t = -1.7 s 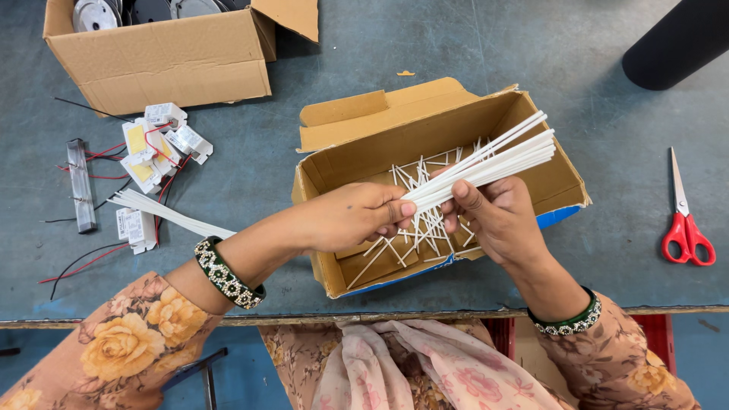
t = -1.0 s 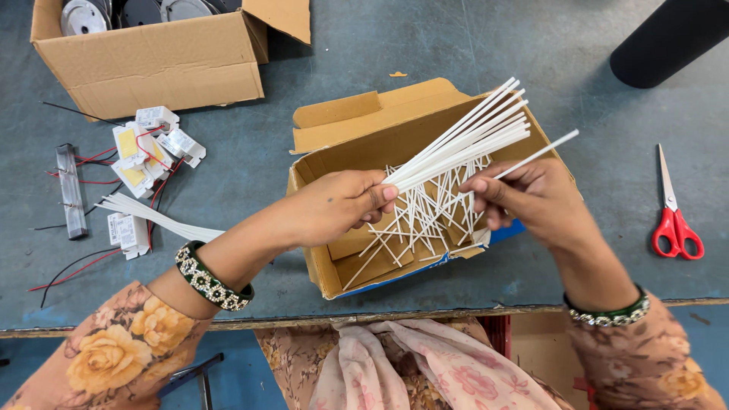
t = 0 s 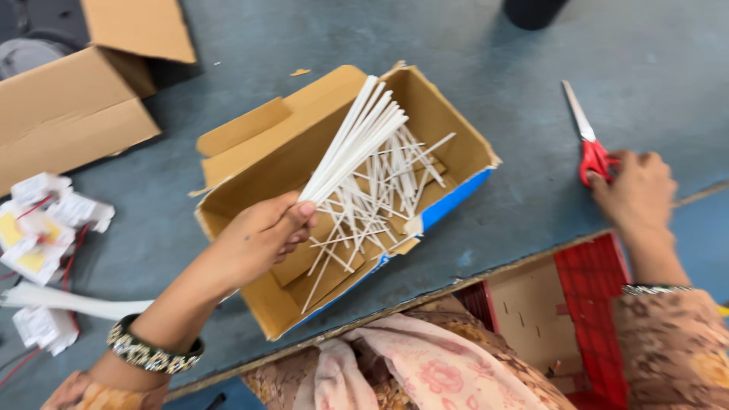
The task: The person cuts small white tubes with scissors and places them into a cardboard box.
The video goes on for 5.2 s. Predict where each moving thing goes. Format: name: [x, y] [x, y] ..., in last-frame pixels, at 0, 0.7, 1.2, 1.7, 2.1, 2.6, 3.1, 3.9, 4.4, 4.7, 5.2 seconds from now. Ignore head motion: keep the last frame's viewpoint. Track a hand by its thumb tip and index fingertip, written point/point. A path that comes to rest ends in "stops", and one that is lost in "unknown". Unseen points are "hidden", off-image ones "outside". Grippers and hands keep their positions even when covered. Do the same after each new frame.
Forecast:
bundle of long white tubes: [312, 196] [317, 185] [338, 225] [337, 228] [335, 225] [340, 232] [348, 242] [291, 284] [219, 288] [207, 285] [210, 288]
red-handled scissors: [591, 145] [601, 171] [385, 266] [386, 264] [385, 262] [385, 260] [387, 261] [390, 258] [496, 197] [531, 147] [468, 191]
left hand: [310, 208]/[309, 230] [321, 190]/[320, 216] [359, 223]/[348, 245] [350, 228]/[354, 245] [353, 224]/[352, 247] [360, 228]/[357, 251] [373, 235]/[368, 258] [372, 238]/[363, 264] [327, 190]/[328, 217] [326, 184]/[329, 214] [338, 170]/[340, 202]
right hand: [587, 172]/[609, 155] [600, 207]/[578, 174] [405, 319]/[387, 269] [400, 320]/[394, 279] [398, 321]/[399, 281] [393, 318]/[398, 277] [398, 321]/[395, 273] [395, 318]/[412, 276] [504, 247]/[492, 222] [550, 170]/[560, 145] [458, 121]/[452, 105]

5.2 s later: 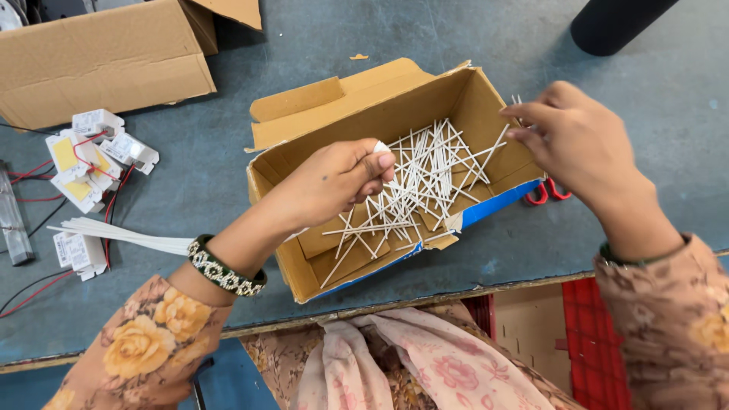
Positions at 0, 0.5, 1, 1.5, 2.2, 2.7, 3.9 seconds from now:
bundle of long white tubes: [251, 241] [239, 221] [262, 197] [269, 204] [272, 203] [273, 204] [330, 221]
short white tube piece: [490, 154] [488, 162] [443, 162] [445, 152] [453, 143] [453, 143] hidden
left hand: [392, 153]/[385, 185] [396, 105]/[390, 138] [439, 109]/[433, 135] [451, 137]/[441, 163] [453, 135]/[440, 164] [455, 134]/[441, 159] [464, 145]/[455, 124]
right hand: [513, 129]/[509, 112] [515, 134]/[513, 125] [481, 151]/[492, 128] [462, 144]/[478, 116] [469, 157]/[465, 144] [474, 153]/[470, 139] [458, 165]/[452, 152]

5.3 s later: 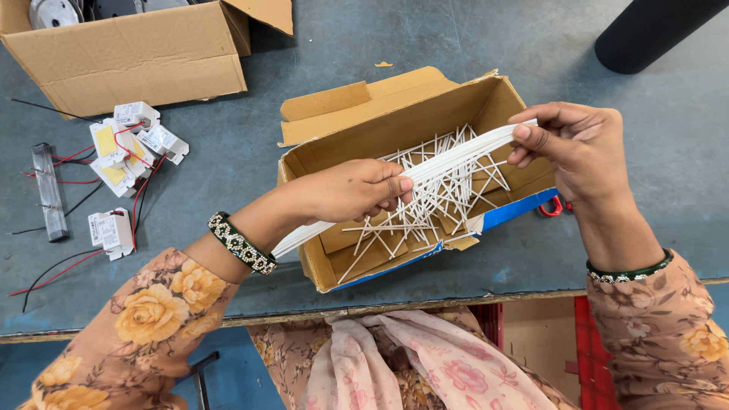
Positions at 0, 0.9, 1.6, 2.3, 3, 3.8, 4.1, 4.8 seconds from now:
bundle of long white tubes: [401, 182] [388, 178] [359, 180] [343, 187] [379, 196] [375, 214] [381, 233] [385, 231]
red-handled scissors: [554, 203] [554, 203] [554, 184] [606, 163] [437, 239] [433, 249] [434, 255] [440, 249]
left hand: [410, 181]/[403, 206] [400, 176]/[394, 200] [373, 176]/[367, 200] [373, 165]/[363, 191] [414, 180]/[404, 203] [414, 206]/[406, 226] [424, 221]/[421, 237] [428, 225]/[419, 247]
right hand: [520, 128]/[515, 119] [509, 133]/[505, 102] [561, 198]/[577, 184] [606, 179]/[596, 162] [449, 295]/[438, 237] [433, 304]/[435, 254] [433, 312]/[435, 249] [440, 307]/[434, 244]

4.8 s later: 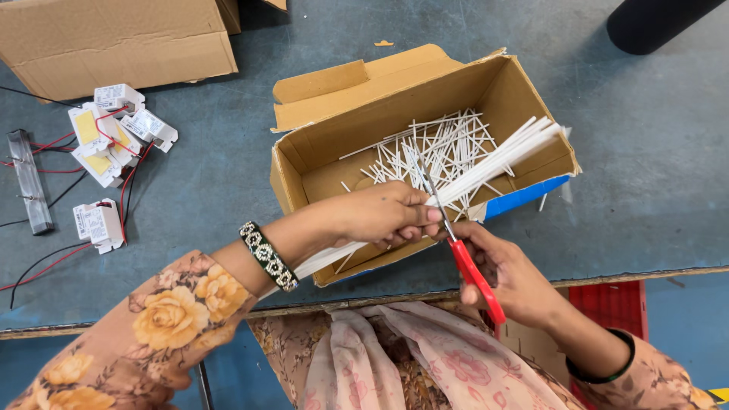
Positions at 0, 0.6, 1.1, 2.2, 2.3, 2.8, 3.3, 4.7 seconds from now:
bundle of long white tubes: [393, 222] [340, 238] [305, 230] [346, 214] [346, 217] [331, 219] [321, 231] [310, 216]
red-handled scissors: [454, 243] [458, 240] [643, 146] [655, 160] stops
short white tube piece: hidden hidden [496, 12] outside outside [583, 82] [584, 103] [575, 139]
short white tube piece: hidden [557, 112] [557, 112] [557, 112] [557, 112] [557, 112] [569, 112] [553, 140]
short white tube piece: [542, 203] [542, 203] [542, 203] [542, 203] [542, 203] [542, 203] [542, 203] [585, 140]
left hand: [439, 216]/[429, 239] [434, 199]/[427, 222] [386, 203]/[372, 212] [406, 188]/[389, 194] [408, 189]/[389, 194] [378, 200]/[373, 201] [371, 214]/[364, 215] [327, 217]/[321, 219]
right hand: [451, 301]/[442, 235] [450, 292]/[445, 241] [640, 177]/[653, 165] [489, 0]/outside outside [557, 97]/[558, 92] [558, 117]/[559, 107] [557, 135]/[560, 133]

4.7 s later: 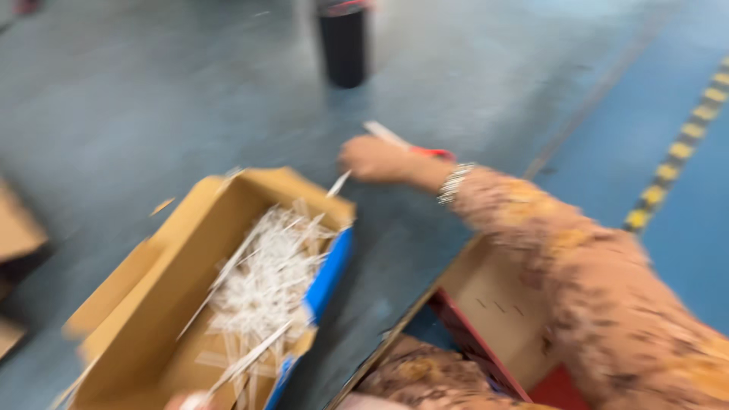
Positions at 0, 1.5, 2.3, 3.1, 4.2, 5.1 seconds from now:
bundle of long white tubes: [196, 401] outside outside [220, 371] [151, 392] [187, 337]
left hand: [214, 387]/[213, 390] [187, 369]/[185, 371] [243, 348]/[243, 285] [214, 372]/[251, 378] [153, 353]/[177, 358] [186, 325]/[190, 336]
right hand: [347, 170]/[349, 166] outside [264, 340]/[236, 340] [268, 263]/[258, 257] [275, 275]/[274, 274] [220, 354]/[217, 352]

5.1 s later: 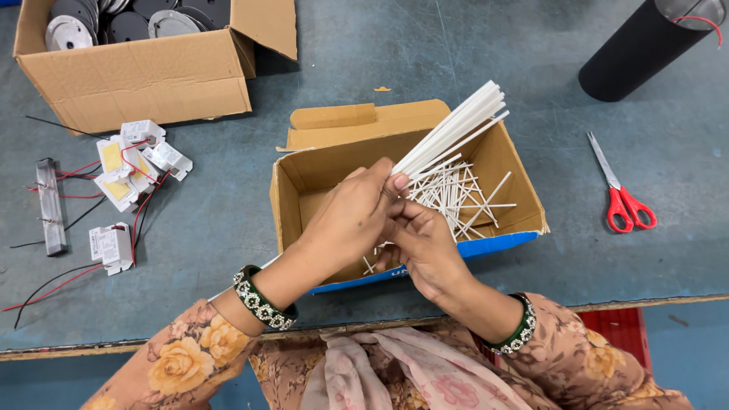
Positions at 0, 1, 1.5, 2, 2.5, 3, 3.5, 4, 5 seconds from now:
bundle of long white tubes: [382, 188] [378, 205] [379, 207] [384, 209] [402, 221] [400, 210] [401, 211] stops
left hand: [401, 178]/[388, 188] [400, 199]/[395, 215] [400, 203]/[395, 221] [405, 204]/[398, 226] [409, 218]/[404, 245] [407, 207]/[405, 237] [407, 210]/[406, 237] [397, 213]/[404, 246] [405, 216]/[396, 242]
right hand: [385, 218]/[379, 216] [475, 158]/[469, 161] [477, 158]/[472, 161] [529, 145]/[494, 124] [601, 125]/[452, 78] [479, 201]/[441, 163] [466, 173]/[446, 180] [483, 173]/[463, 178] [480, 172]/[464, 167]

